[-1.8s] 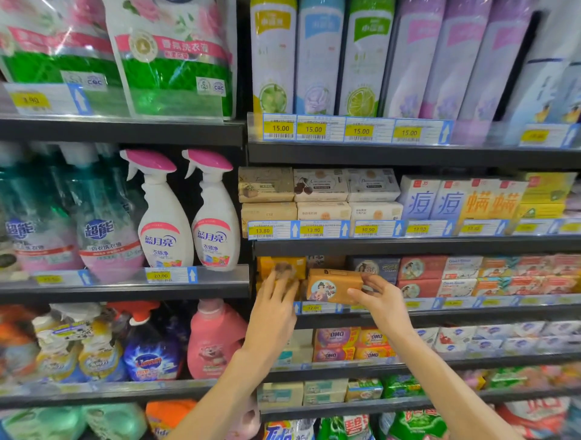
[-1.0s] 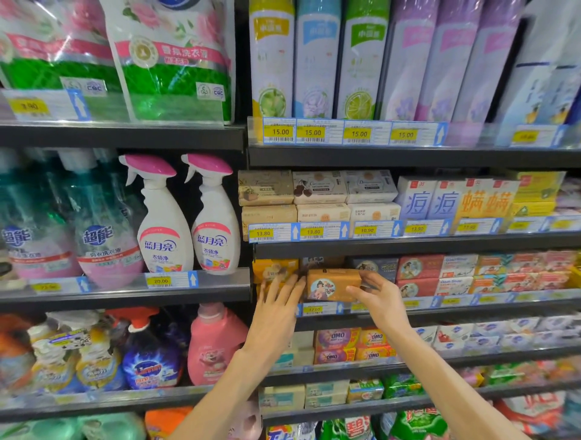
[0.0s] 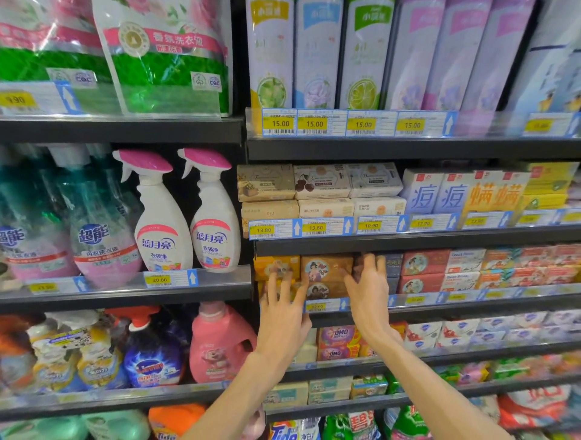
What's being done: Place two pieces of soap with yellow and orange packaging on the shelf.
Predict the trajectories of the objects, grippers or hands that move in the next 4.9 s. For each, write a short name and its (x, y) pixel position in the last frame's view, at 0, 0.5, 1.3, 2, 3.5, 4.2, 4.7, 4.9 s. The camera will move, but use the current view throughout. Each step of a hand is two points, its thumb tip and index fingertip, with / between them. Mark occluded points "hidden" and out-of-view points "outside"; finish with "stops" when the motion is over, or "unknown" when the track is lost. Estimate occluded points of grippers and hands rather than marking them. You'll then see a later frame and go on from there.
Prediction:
left hand: (305, 321)/(302, 280) (299, 318)/(297, 283) (306, 320)/(296, 282) (300, 319)/(298, 289) (260, 274)/(259, 255) (258, 270)/(258, 255) (315, 278)/(313, 262) (314, 278)/(309, 261)
right hand: (345, 273)/(355, 258) (318, 304)/(321, 276) (324, 309)/(323, 288) (329, 302)/(324, 286) (303, 273)/(308, 262) (296, 269)/(299, 255) (346, 276)/(351, 261) (351, 269)/(358, 255)

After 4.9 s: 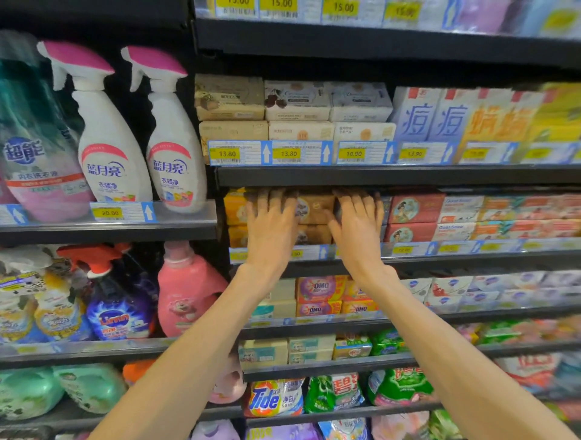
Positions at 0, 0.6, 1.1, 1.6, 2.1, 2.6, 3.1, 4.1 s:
left hand: (291, 223)/(286, 203) (287, 224)/(284, 201) (301, 223)/(302, 202) (343, 216)/(341, 190) (338, 217)/(337, 192) (389, 219)/(390, 200) (387, 212)/(386, 194) (453, 238)/(460, 218)
right hand: (333, 213)/(342, 197) (328, 207)/(335, 196) (344, 217)/(350, 199) (392, 212)/(397, 196) (385, 211)/(389, 194) (437, 216)/(446, 201) (446, 209)/(447, 198) (498, 235)/(499, 218)

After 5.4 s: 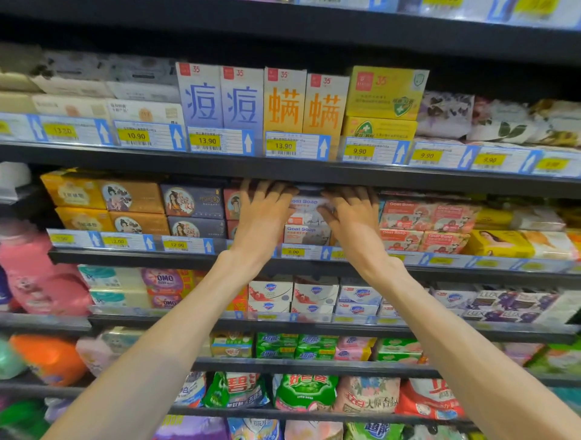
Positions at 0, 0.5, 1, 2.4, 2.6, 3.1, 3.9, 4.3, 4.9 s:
left hand: (286, 212)/(285, 194) (320, 214)/(321, 193) (340, 214)/(337, 196) (309, 257)/(303, 238) (276, 254)/(263, 235) (246, 252)/(233, 232) (399, 264)/(409, 240) (405, 235)/(415, 215) (385, 210)/(377, 201)
right hand: (323, 207)/(328, 201) (357, 212)/(365, 193) (376, 210)/(380, 197) (358, 255)/(353, 241) (334, 257)/(329, 245) (325, 252)/(319, 239) (413, 249)/(405, 248) (452, 230)/(451, 217) (423, 209)/(419, 200)

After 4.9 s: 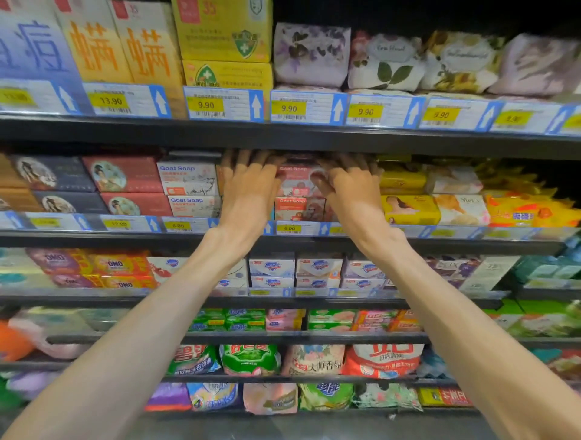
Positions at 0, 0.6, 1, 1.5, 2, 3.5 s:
left hand: (277, 176)/(273, 166) (295, 178)/(293, 161) (334, 178)/(327, 176) (330, 176)/(326, 173) (298, 231)/(303, 214) (304, 232)/(302, 211)
right hand: (317, 173)/(321, 163) (340, 177)/(349, 158) (384, 185)/(389, 178) (382, 182)/(390, 176) (351, 232)/(348, 218) (347, 229)/(345, 218)

